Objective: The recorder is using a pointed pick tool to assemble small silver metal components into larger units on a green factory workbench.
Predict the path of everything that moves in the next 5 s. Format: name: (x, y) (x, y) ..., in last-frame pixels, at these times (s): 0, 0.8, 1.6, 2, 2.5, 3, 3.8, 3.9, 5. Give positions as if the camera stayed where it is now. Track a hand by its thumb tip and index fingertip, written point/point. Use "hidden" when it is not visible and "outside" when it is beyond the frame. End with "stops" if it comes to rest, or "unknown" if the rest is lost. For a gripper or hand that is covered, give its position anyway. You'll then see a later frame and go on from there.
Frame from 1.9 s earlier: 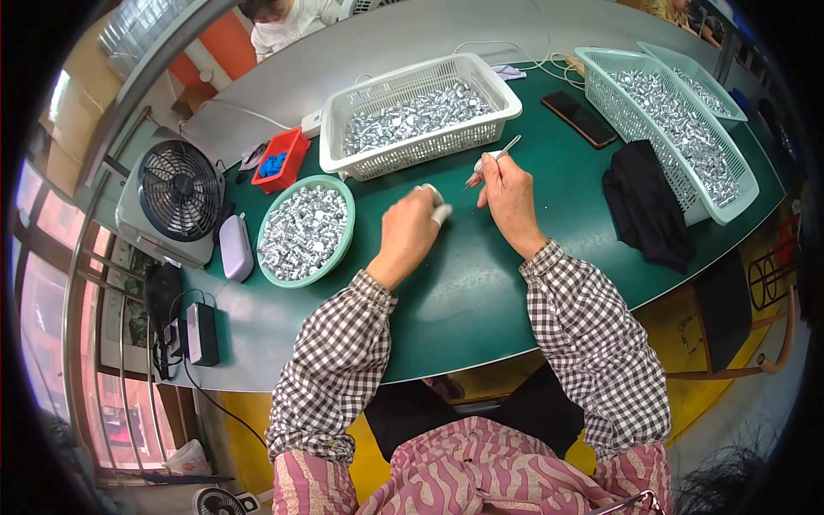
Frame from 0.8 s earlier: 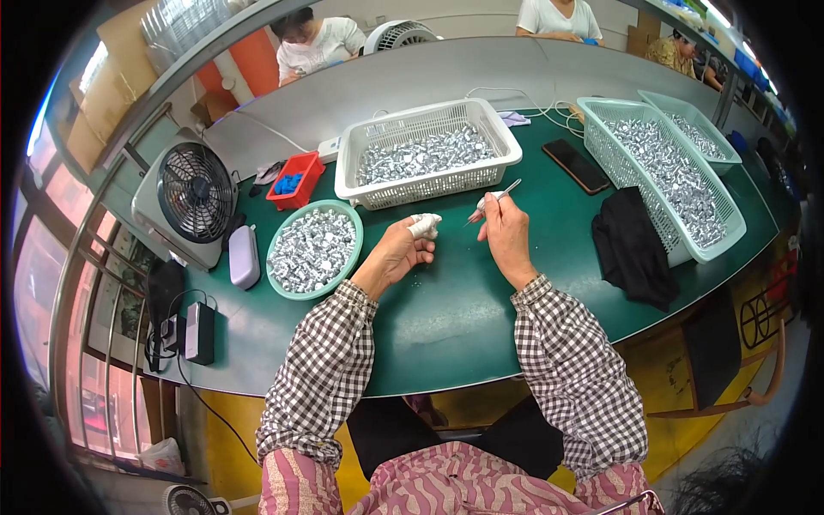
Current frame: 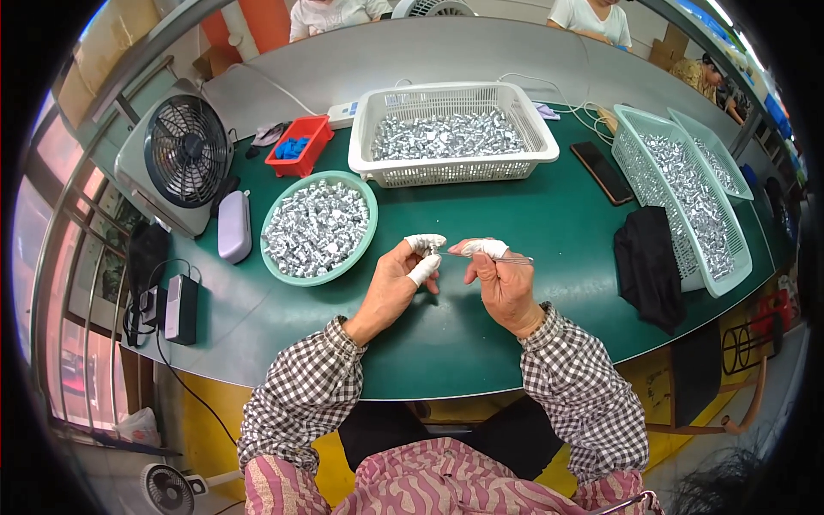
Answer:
pointed metal pick tool: (487, 256) (481, 256) (475, 253) (456, 281) (452, 284) (465, 275) (462, 284) (464, 285) (476, 258)
left hand: (436, 261)/(440, 247) (442, 267)/(446, 254) (416, 248)/(433, 239) (422, 251)/(445, 251) (420, 250)/(442, 252) (423, 250)/(446, 251) (419, 247)/(443, 248) (419, 247)/(443, 248) (409, 244)/(425, 245)
right hand: (477, 254)/(464, 252) (470, 255)/(461, 253) (467, 251)/(448, 252) (451, 279)/(454, 273) (451, 281)/(461, 286) (450, 276)/(456, 286) (450, 279)/(462, 288) (450, 278)/(462, 288) (471, 253)/(461, 270)

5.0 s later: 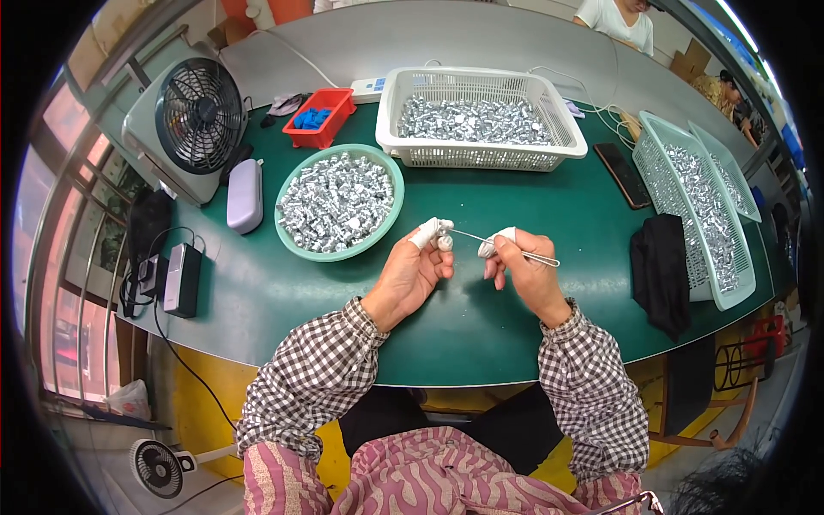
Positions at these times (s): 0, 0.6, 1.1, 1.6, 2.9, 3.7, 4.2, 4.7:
pointed metal pick tool: (502, 246) (501, 246) (509, 237) (533, 206) (544, 200) (532, 206) (525, 222) (509, 265)
small silver metal component: (443, 230) (457, 240) (459, 240) (461, 242) hidden hidden hidden hidden
left hand: (432, 225)/(448, 228) (448, 233)/(459, 236) (450, 233)/(463, 238) (460, 236)/(463, 240) (426, 126)/(417, 118) (330, 178)/(331, 171) (448, 240)/(457, 231) (449, 252)/(457, 235)
right hand: (498, 240)/(485, 256) (486, 242)/(479, 241) (491, 238)/(482, 237) (525, 201)/(517, 209) (535, 197)/(526, 205) (520, 204)/(515, 212) (510, 220)/(504, 224) (491, 257)/(486, 254)

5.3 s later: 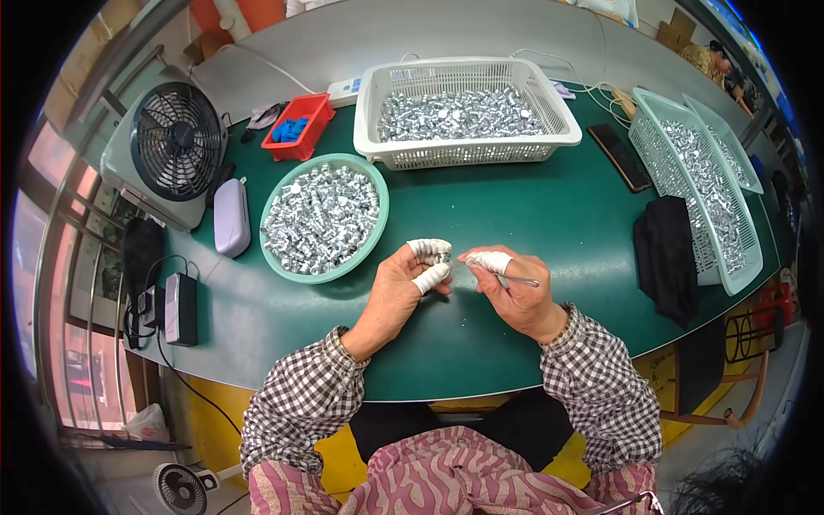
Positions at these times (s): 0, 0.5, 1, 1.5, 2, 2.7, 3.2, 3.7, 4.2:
pointed metal pick tool: (496, 273) (492, 277) (485, 276) (463, 291) (487, 251) (462, 283) (469, 284) (498, 257) (479, 286)
small silver metal component: (443, 257) (439, 254) (434, 245) (433, 249) (446, 236) (448, 245) stops
left hand: (446, 268)/(447, 253) (444, 266)/(441, 247) (424, 246)/(443, 244) (427, 243)/(450, 258) (434, 234)/(460, 245) (438, 241)/(460, 248) stops
right hand: (473, 268)/(471, 263) (469, 274)/(473, 266) (468, 273)/(465, 279) (463, 288)/(474, 291) (460, 259)/(458, 278) (463, 280)/(471, 280) (466, 276)/(474, 281) (476, 249)/(467, 270) (466, 278)/(475, 278)

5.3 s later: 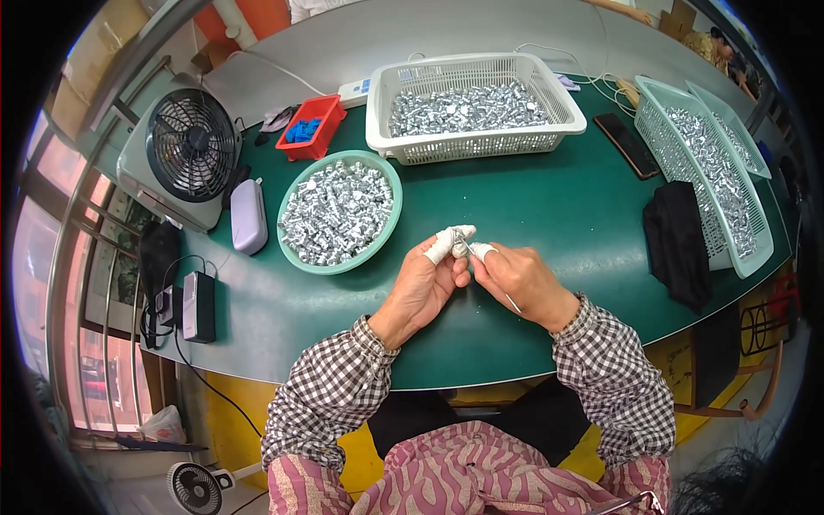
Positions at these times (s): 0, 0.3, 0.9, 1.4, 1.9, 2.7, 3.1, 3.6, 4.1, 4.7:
pointed metal pick tool: (488, 272) (485, 275) (485, 273) (497, 259) (497, 262) (519, 212) (519, 231) (498, 260) (505, 261) (500, 211)
right hand: (476, 270)/(492, 271) (477, 270)/(490, 272) (475, 271)/(488, 271) (475, 254)/(481, 269) (477, 252)/(480, 258) (517, 208)/(499, 217) (506, 229)/(496, 230) (483, 254)/(483, 248) (488, 246)/(488, 243) (480, 227)/(487, 226)

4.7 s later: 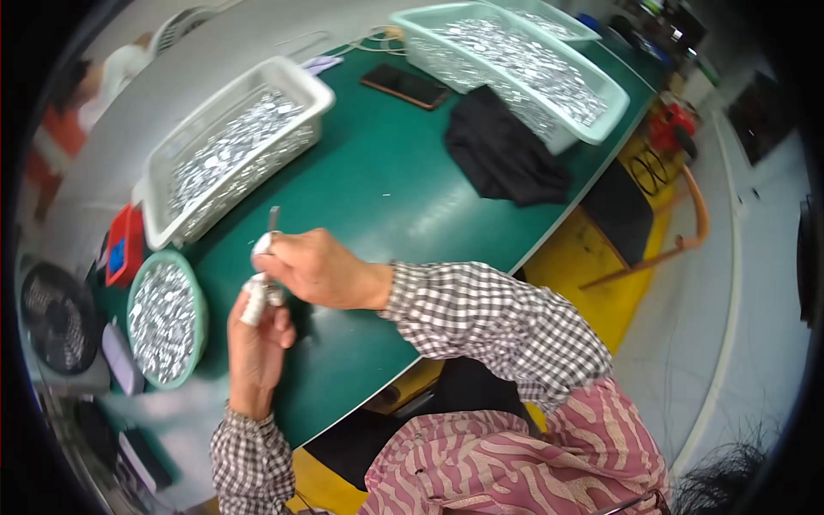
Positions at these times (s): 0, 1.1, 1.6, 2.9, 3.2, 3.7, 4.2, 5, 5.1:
pointed metal pick tool: (270, 242) (258, 239) (270, 219) (290, 182) (284, 184) (313, 234) (299, 278) (278, 238) (281, 233)
small silver metal component: (269, 286) (253, 278) (260, 273) hidden (274, 293) (270, 290) (267, 290) (277, 292) (278, 290)
left hand: (250, 287)/(266, 279) (236, 277)/(251, 272) (244, 273)/(253, 262) (295, 293)/(285, 290) (273, 297)/(266, 286) (254, 296)/(271, 277) (256, 293)/(270, 278) (268, 290)/(280, 284) (269, 289)/(281, 283)
right hand: (260, 270)/(267, 264) (248, 265)/(270, 261) (258, 224)/(276, 233) (280, 189)/(296, 199) (274, 196)/(289, 204) (286, 252)/(286, 253) (273, 293)/(272, 286) (268, 262)/(275, 267) (268, 252)/(275, 262)

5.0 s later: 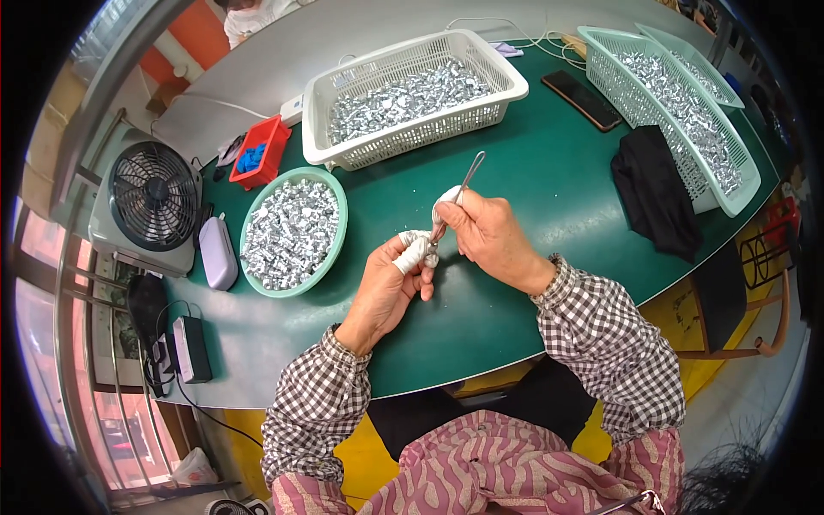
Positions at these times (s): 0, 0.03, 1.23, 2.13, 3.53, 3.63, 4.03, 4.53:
pointed metal pick tool: (457, 197) (460, 193) (507, 153) (519, 141) (516, 142) (515, 143) (512, 146) (501, 174)
small silver metal component: (430, 246) (431, 245) hidden (467, 194) (446, 186) (439, 184) hidden hidden
left hand: (422, 241)/(434, 240) (424, 240)/(436, 239) (425, 167)/(416, 158) (469, 211)/(460, 200) (440, 187)/(453, 183) (433, 183)/(447, 177) (357, 126)/(351, 112) (311, 239)/(311, 226)
right hand: (441, 215)/(442, 222) (442, 206)/(443, 218) (489, 156)/(484, 165) (503, 142)/(498, 153) (497, 145)/(495, 155) unknown

